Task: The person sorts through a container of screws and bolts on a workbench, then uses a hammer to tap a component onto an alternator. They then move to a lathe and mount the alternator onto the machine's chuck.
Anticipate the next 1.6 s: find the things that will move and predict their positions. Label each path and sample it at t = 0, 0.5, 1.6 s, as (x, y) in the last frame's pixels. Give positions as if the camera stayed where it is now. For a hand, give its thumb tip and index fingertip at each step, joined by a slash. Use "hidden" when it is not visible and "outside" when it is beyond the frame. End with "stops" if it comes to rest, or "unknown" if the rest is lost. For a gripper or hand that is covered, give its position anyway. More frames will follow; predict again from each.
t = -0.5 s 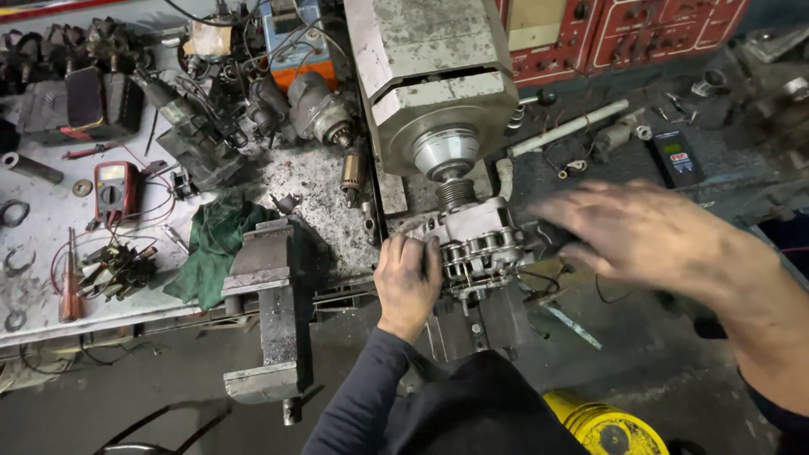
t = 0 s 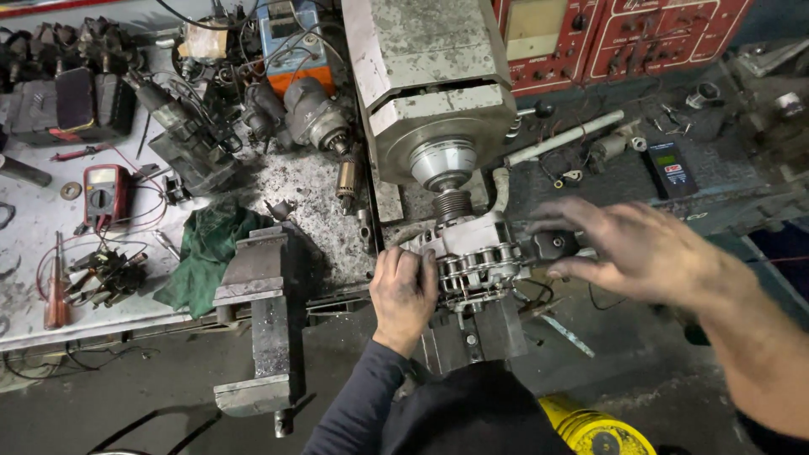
black star-shaped clamp knob: (555, 243) (563, 237) (577, 242)
left hand: (429, 253)/(418, 264) (435, 252)/(423, 261) (408, 295)/(397, 278)
right hand: (555, 280)/(539, 217) (555, 271)/(576, 228) (589, 222)/(552, 206)

